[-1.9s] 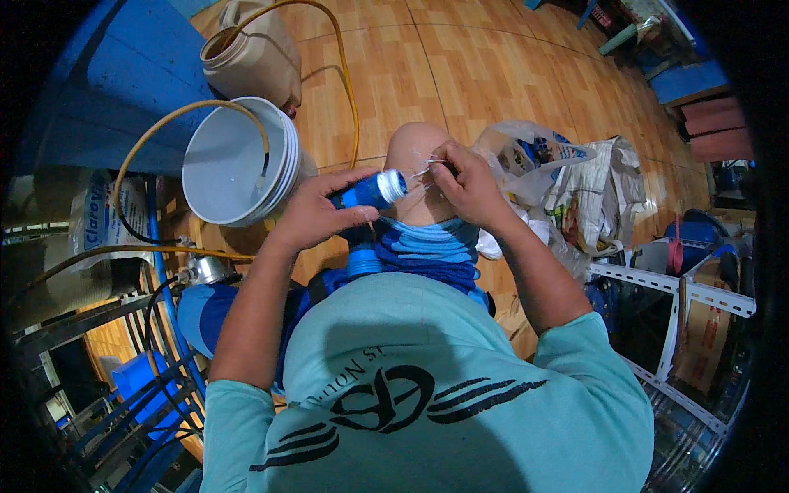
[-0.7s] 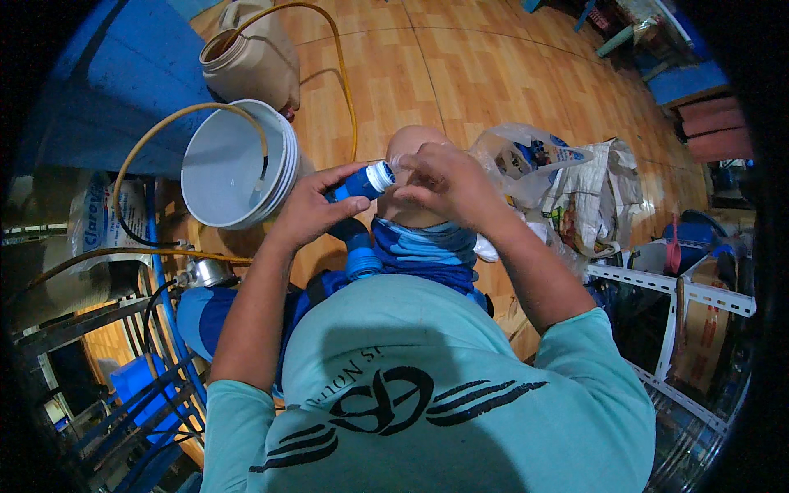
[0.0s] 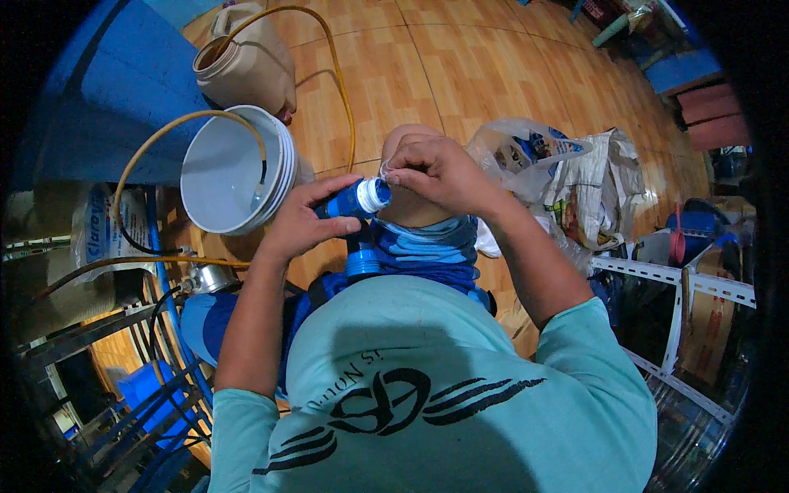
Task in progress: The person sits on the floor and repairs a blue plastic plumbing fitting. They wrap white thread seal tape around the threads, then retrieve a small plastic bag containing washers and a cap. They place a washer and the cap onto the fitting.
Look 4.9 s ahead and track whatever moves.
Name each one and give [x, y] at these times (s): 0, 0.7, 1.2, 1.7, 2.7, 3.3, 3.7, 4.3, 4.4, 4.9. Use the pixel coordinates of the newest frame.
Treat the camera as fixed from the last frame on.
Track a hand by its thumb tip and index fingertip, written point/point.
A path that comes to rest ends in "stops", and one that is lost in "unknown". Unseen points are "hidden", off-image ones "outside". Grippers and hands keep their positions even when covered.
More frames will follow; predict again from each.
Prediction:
blue plastic elbow pipe fitting: [348, 207] [354, 215] [352, 198] [353, 194] [368, 200] [365, 196] [363, 184] [378, 217] [376, 219] [375, 226]
white thread seal tape: [386, 173] [416, 176] [429, 156] [426, 145] [403, 178] [397, 174] [395, 160] [410, 155] [409, 157] [415, 168]
left hand: [359, 229]/[360, 180] [367, 245]/[372, 191] [365, 210]/[362, 168] [370, 201]/[367, 163] [381, 213]/[379, 171] [381, 211]/[376, 170] [384, 188]/[379, 161] [386, 164]/[402, 174] [382, 164]/[402, 178] [382, 169]/[409, 193]
right hand: [393, 181]/[391, 171] [413, 173]/[409, 178] [429, 147]/[424, 143] [447, 114]/[431, 117] [414, 186]/[412, 161] [403, 186]/[397, 160] [406, 167]/[392, 141] [420, 164]/[410, 134] [422, 168]/[412, 138] [424, 180]/[405, 152]

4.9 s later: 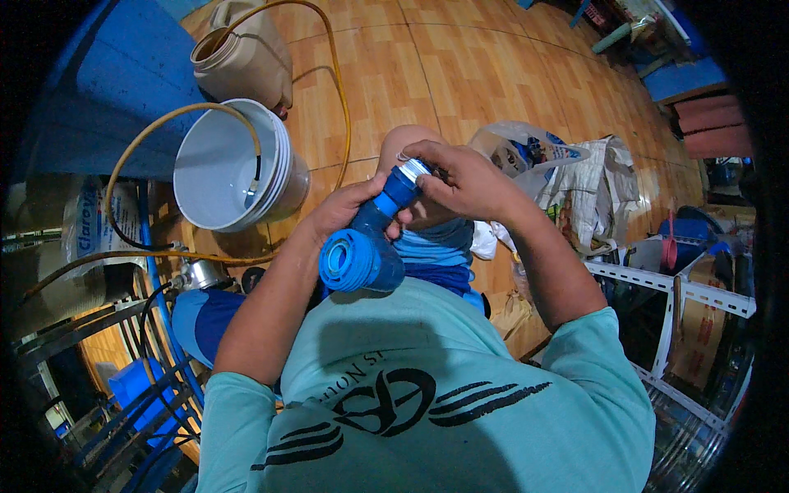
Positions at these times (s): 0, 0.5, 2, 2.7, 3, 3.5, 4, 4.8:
blue plastic elbow pipe fitting: [372, 228] [356, 252] [434, 231] [430, 170] [426, 169] [425, 168] [457, 113] [442, 84]
white thread seal tape: [414, 170] [407, 186] [467, 159] [460, 116] [456, 114] hidden hidden hidden
left hand: [381, 170]/[407, 195] [370, 180]/[411, 212] [449, 199]/[431, 165] [234, 214]/[255, 221] [239, 219]/[256, 221] [214, 250]/[222, 247] [245, 407]/[253, 400] [374, 393]/[367, 393]
right hand: [423, 183]/[405, 154] [425, 198]/[406, 168] [472, 169]/[457, 152] [463, 113]/[454, 116] [454, 107]/[446, 113] [454, 106]/[445, 114] [446, 61]/[436, 71] [443, 38]/[434, 50]

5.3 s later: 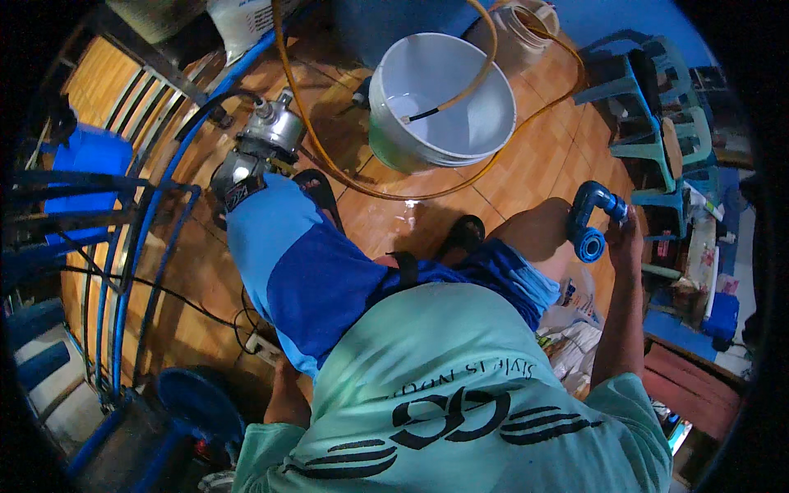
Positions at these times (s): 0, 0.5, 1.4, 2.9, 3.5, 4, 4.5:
blue plastic elbow pipe fitting: [587, 207] [579, 210] [526, 162] [496, 149] [504, 131] [522, 143] [570, 149]
black power cord with plug: [173, 293] [173, 293] [51, 273] [57, 282] [169, 403] [279, 322] [248, 296]
left hand: [294, 350]/[289, 351] [299, 315]/[292, 300] unknown
right hand: [632, 208]/[618, 205] [609, 218]/[612, 203] [546, 181]/[561, 156] [525, 162]/[536, 145] [554, 131]/[544, 121] [572, 136]/[560, 135] [612, 161]/[613, 148]

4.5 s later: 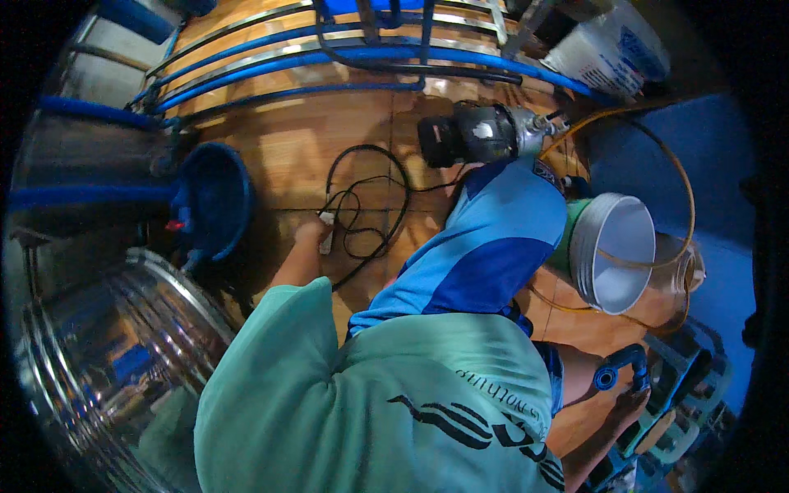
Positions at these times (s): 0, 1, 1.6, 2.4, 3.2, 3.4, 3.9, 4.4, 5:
blue plastic elbow pipe fitting: [626, 359] [621, 369] [611, 365] [616, 348] [613, 325] [612, 323] [605, 343] [619, 353] [611, 378]
white thread seal tape: hidden hidden hidden hidden [639, 361] [638, 361] [624, 380] [619, 379] [618, 396]
white extension socket box: [324, 233] [317, 220] [323, 239] [348, 251] [278, 309] [275, 303] hidden hidden hidden
left hand: [327, 226]/[318, 223] [326, 230]/[322, 229] [330, 226]/[323, 221] [358, 256]/[356, 247] [282, 295]/[279, 291] [289, 283]/[286, 280] [470, 184]/[474, 170] [607, 355]/[633, 360] [599, 379]/[626, 376]
right hand: [638, 391]/[645, 385] [631, 403]/[646, 396] [621, 404]/[637, 395] [638, 383]/[650, 375] [640, 366]/[641, 357] [641, 364]/[642, 353] [627, 382]/[631, 371] [615, 381]/[624, 369] [612, 401]/[624, 391]

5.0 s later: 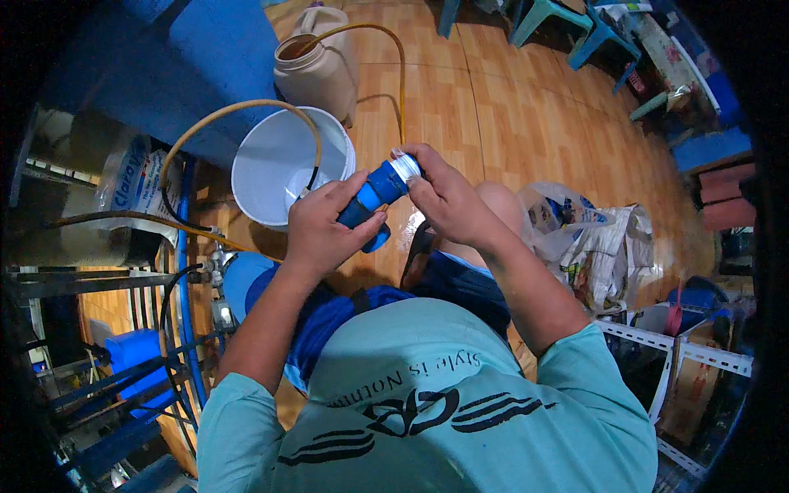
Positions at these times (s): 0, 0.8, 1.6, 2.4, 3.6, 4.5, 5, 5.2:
blue plastic elbow pipe fitting: [370, 201] [376, 149] [383, 188] [356, 225] [401, 176] [377, 185] [376, 204] [358, 196]
white thread seal tape: [406, 166] [434, 154] [427, 162] [548, 122] [426, 157] [450, 156] [445, 169] [441, 174]
left hand: [378, 216]/[367, 173] [378, 175]/[408, 154] [393, 205]/[395, 158] [373, 198]/[380, 173] [402, 197]/[404, 148] [403, 205]/[397, 164] [410, 229]/[391, 191] [396, 221]/[375, 186]
right hand: [410, 181]/[401, 155] [436, 156]/[417, 151] [429, 175]/[421, 155] [542, 126]/[524, 134] [430, 175]/[421, 145] [451, 165]/[436, 147] [447, 178]/[432, 165] [446, 184]/[432, 163]

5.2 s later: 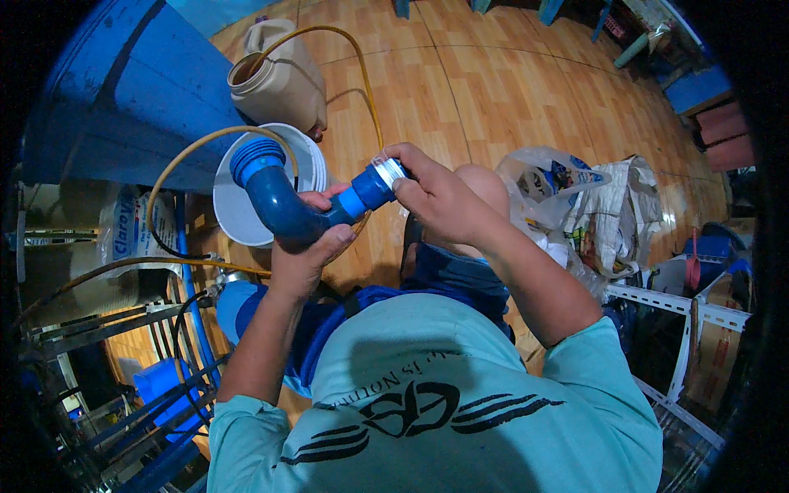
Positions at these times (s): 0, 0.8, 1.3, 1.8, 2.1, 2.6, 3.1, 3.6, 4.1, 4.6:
blue plastic elbow pipe fitting: [308, 216] [348, 243] [308, 238] [324, 226] [335, 222] [314, 228] [314, 233] [315, 225] [338, 223] [307, 238]
white thread seal tape: [390, 174] [379, 176] [377, 182] [381, 182] [383, 179] [390, 180] [393, 183] [393, 182] [399, 185] [407, 180]
left hand: [348, 232]/[324, 201] [348, 256]/[352, 246] [355, 253]/[322, 224] [319, 229]/[327, 216] [318, 214]/[339, 208] [358, 237]/[327, 210] [360, 241]/[332, 215] [353, 235]/[328, 207] [329, 218]/[344, 208] [334, 267]/[338, 187]
right hand: [396, 183]/[379, 163] [379, 186]/[366, 185] [383, 193]/[364, 174] [390, 194]/[374, 166] [398, 190]/[378, 161] [398, 190]/[377, 168] [400, 195]/[382, 176] [398, 191]/[381, 173] [406, 196]/[385, 169] [417, 200]/[392, 159]

